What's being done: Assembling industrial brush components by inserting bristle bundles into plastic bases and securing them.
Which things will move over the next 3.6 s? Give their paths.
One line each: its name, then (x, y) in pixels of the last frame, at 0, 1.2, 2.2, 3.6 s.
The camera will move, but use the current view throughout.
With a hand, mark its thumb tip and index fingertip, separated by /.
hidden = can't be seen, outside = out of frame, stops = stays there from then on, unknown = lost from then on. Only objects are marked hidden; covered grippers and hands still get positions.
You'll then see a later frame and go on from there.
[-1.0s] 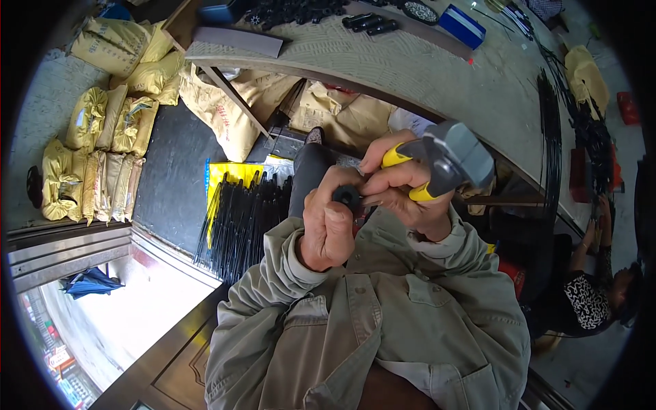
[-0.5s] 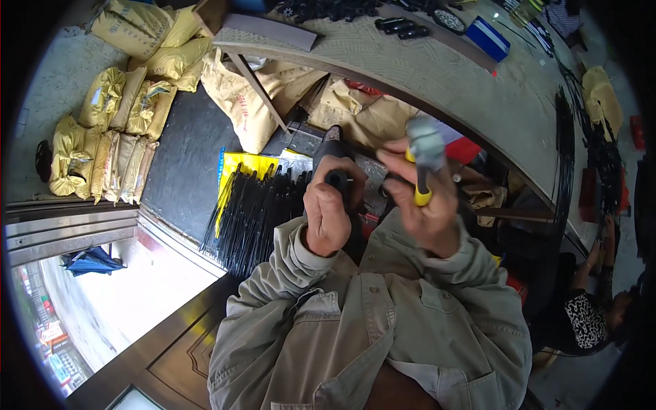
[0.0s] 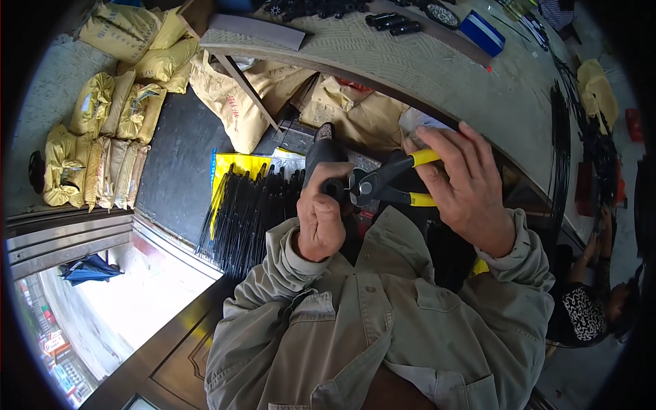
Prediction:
yellow-handled cutting pliers: (392, 182) (421, 200) (487, 103) (487, 103)
black rod bundle with plastic hub: (333, 190) (349, 196) (250, 207) hidden
bunch of loose black rods: (560, 149) (560, 149) (560, 149) (599, 163)
left hand: (316, 200)/(347, 170) (331, 202)/(371, 184) (244, 176)/(242, 169) (347, 190)/(346, 185)
right hand: (430, 164)/(427, 157) (454, 219)/(443, 207) (528, 134)/(534, 124) (542, 150)/(551, 145)

